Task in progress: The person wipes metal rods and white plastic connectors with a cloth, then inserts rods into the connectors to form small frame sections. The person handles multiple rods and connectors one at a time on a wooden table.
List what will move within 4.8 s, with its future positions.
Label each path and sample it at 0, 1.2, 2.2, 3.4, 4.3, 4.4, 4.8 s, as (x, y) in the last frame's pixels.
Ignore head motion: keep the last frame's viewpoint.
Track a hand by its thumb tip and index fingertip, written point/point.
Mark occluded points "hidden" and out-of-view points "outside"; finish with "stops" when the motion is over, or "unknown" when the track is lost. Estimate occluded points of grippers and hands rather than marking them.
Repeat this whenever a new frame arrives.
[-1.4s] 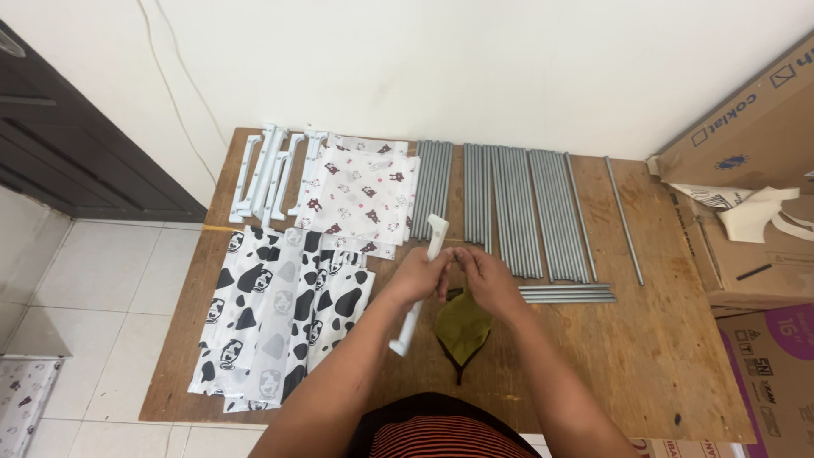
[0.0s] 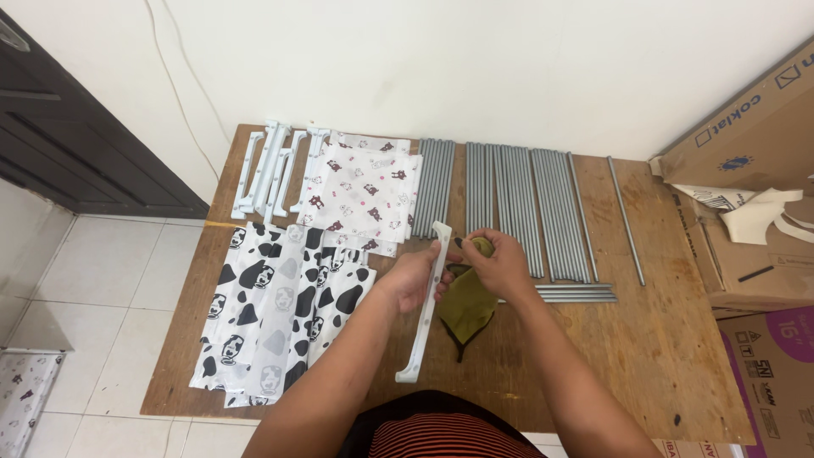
white plastic connector: (426, 303) (426, 298) (429, 290) (430, 290) (427, 280) stops
olive green cloth: (467, 303) (465, 301) (456, 307) (472, 300) (523, 233) (517, 238) (486, 273)
left hand: (436, 242)/(460, 261) (451, 245)/(467, 257) (456, 240)/(463, 254) (460, 240)/(463, 256) (449, 230)/(454, 247) (456, 230)/(455, 247) (471, 229)/(469, 235)
right hand: (463, 243)/(466, 248) (463, 243)/(467, 233) (466, 234)/(461, 231) (472, 236)/(469, 236) (568, 193)/(559, 194) (558, 195)/(550, 197) (502, 216)/(495, 220)

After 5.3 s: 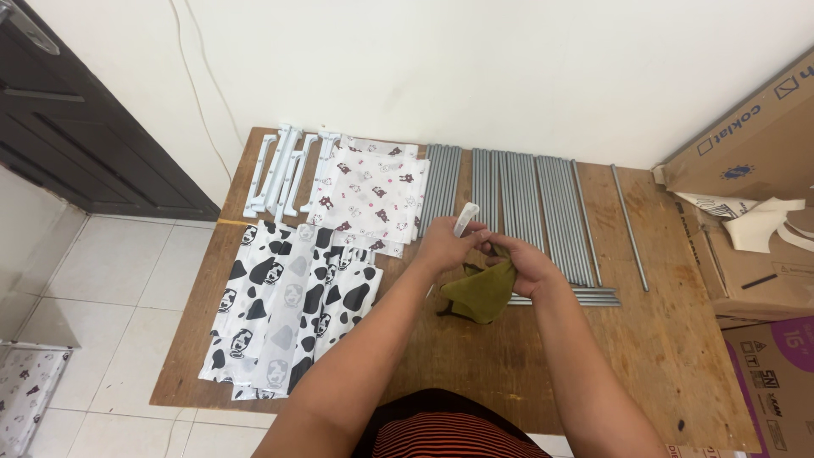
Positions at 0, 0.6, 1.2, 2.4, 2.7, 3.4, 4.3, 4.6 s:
white plastic connector: (444, 265) (446, 270) (419, 289) (420, 301) (418, 304) (413, 302) (419, 300) (426, 292)
left hand: (487, 233)/(483, 231) (476, 230)/(462, 246) (443, 218)/(455, 243) (452, 227)/(454, 255) (453, 229)/(456, 249) (456, 233)/(452, 259) (462, 226)/(468, 246) (470, 222)/(468, 229)
right hand: (491, 234)/(477, 233) (477, 241)/(474, 248) (481, 231)/(482, 231) (463, 235)/(469, 227) (462, 240)/(469, 234) (468, 241)/(469, 240) (473, 236)/(474, 234) (480, 233)/(475, 233)

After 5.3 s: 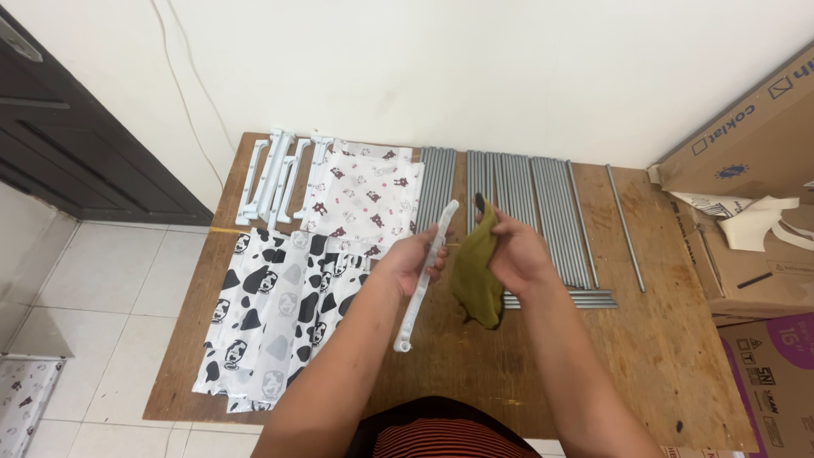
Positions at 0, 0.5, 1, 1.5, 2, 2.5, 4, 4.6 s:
white plastic connector: (425, 275) (429, 265) (436, 270) (432, 269) (450, 262) (442, 253) (429, 248) (447, 244)
olive green cloth: (477, 268) (459, 276) (459, 287) (451, 301) (455, 304) (451, 309) (436, 328) (445, 302)
left hand: (432, 231)/(451, 236) (440, 231)/(447, 245) (444, 241)/(454, 251) (441, 235)/(449, 251) (450, 247)/(462, 258) (440, 247)/(451, 260) (426, 237)/(428, 236) (437, 241)/(449, 247)
right hand: (494, 223)/(476, 202) (465, 234)/(463, 224) (468, 241)/(465, 235) (446, 261)/(445, 261) (464, 249)/(464, 244) (449, 257)/(447, 256) (430, 291)/(428, 297) (447, 250)/(445, 249)

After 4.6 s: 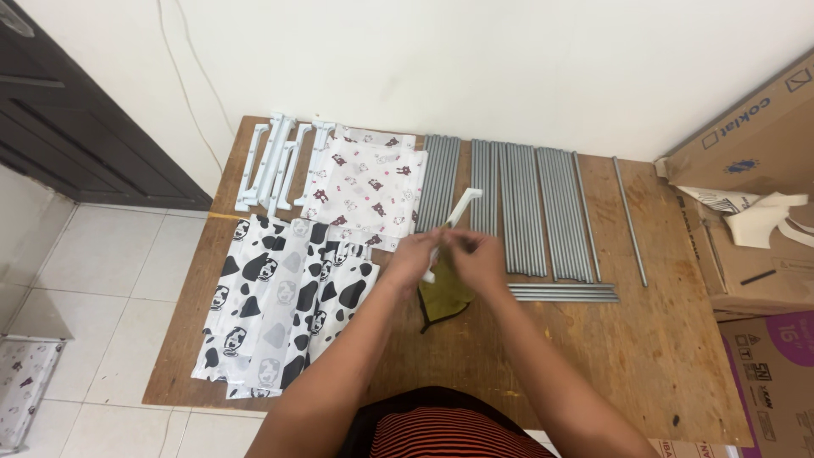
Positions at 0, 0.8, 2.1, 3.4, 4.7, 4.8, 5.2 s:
white plastic connector: (446, 233) (424, 238) (378, 201) (466, 241) (411, 173) (416, 166) (431, 157)
olive green cloth: (444, 291) (433, 304) (423, 308) stops
gray metal rod: (556, 299) (556, 299) (556, 299) (584, 294) (531, 244) (532, 241) (542, 238)
left hand: (436, 230)/(449, 236) (413, 237)/(423, 236) (381, 206)/(395, 213) (472, 257)/(472, 262) (414, 192)/(428, 198) (417, 191)/(429, 201) (431, 186)/(435, 202)
right hand: (446, 240)/(445, 238) (420, 287)/(419, 289) (418, 276)/(413, 265) (522, 297)/(522, 292) (465, 244)/(463, 237) stops

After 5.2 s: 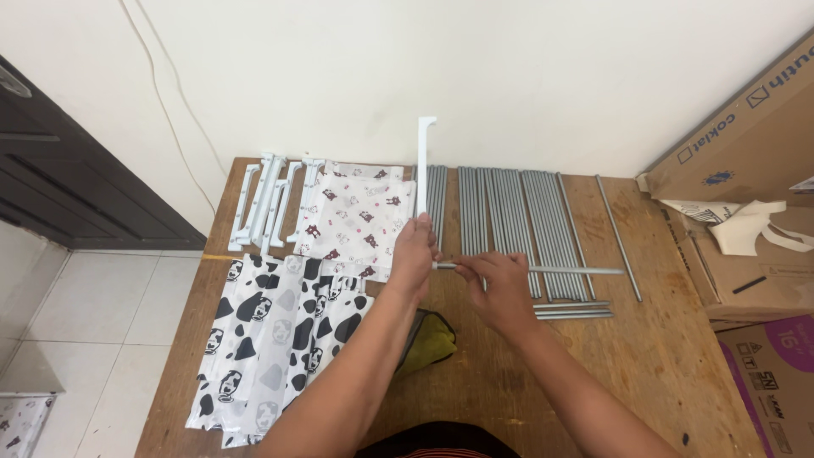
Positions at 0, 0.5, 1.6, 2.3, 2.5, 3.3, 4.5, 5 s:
white plastic connector: (422, 191) (420, 234) (444, 250) (419, 257) (423, 249) (437, 242) (416, 194) (419, 200)
gray metal rod: (529, 268) (538, 265) (554, 236) (490, 190) (495, 189) (522, 179) (493, 78) (495, 109)
gray metal rod: (552, 317) (552, 317) (552, 317) (548, 326) (550, 322) (554, 299) (544, 253) (554, 246)
left hand: (424, 218)/(429, 233) (433, 235)/(431, 243) (440, 287)/(437, 300) (432, 273)/(439, 294) (433, 261)/(437, 281) (436, 257)/(447, 273) (414, 194)/(431, 219) (421, 205)/(438, 226)
right hand: (459, 270)/(456, 264) (466, 274)/(466, 267) (495, 217)/(500, 210) (519, 333)/(517, 319) (520, 325)/(517, 319) (530, 307)/(521, 291) (480, 260)/(481, 254) (467, 266)/(470, 262)

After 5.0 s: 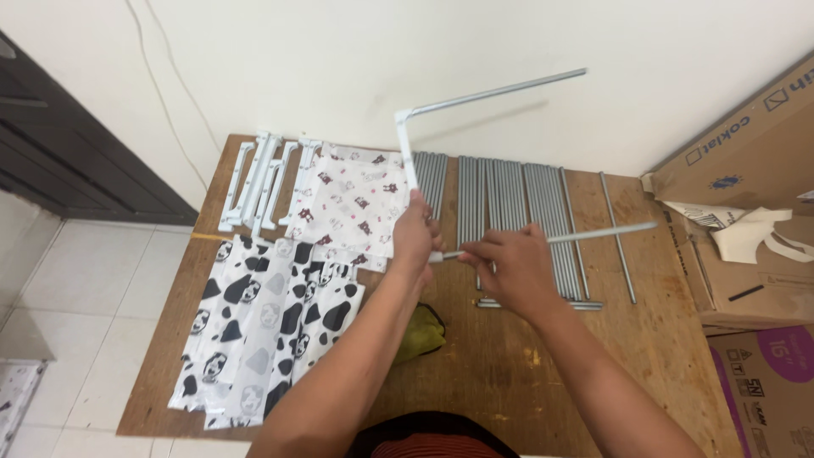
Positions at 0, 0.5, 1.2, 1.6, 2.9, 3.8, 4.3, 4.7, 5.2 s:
white plastic connector: (412, 186) (419, 209) (413, 208) (412, 213) (448, 243) (474, 205) stops
gray metal rod: (496, 92) (496, 123) (450, 87) (460, 79) (517, 185) (535, 164) (530, 170) stops
gray metal rod: (549, 240) (540, 260) (564, 204) (575, 208) (536, 293) (541, 253) (540, 253) (540, 263) (534, 260)
left hand: (414, 191)/(430, 214) (417, 213)/(433, 233) (419, 202)/(429, 222) (417, 205)/(427, 226) (454, 279)/(446, 248) (475, 236)/(471, 209) (478, 232)/(472, 212) (471, 232)/(457, 214) (420, 257)/(411, 250)
right hand: (458, 257)/(462, 253) (465, 272)/(467, 261) (472, 263)/(462, 267) (462, 272)/(459, 270) (527, 288)/(533, 293) (528, 252)/(537, 270) (528, 254)/(540, 275) (547, 256)/(559, 275) (498, 275)/(519, 284)

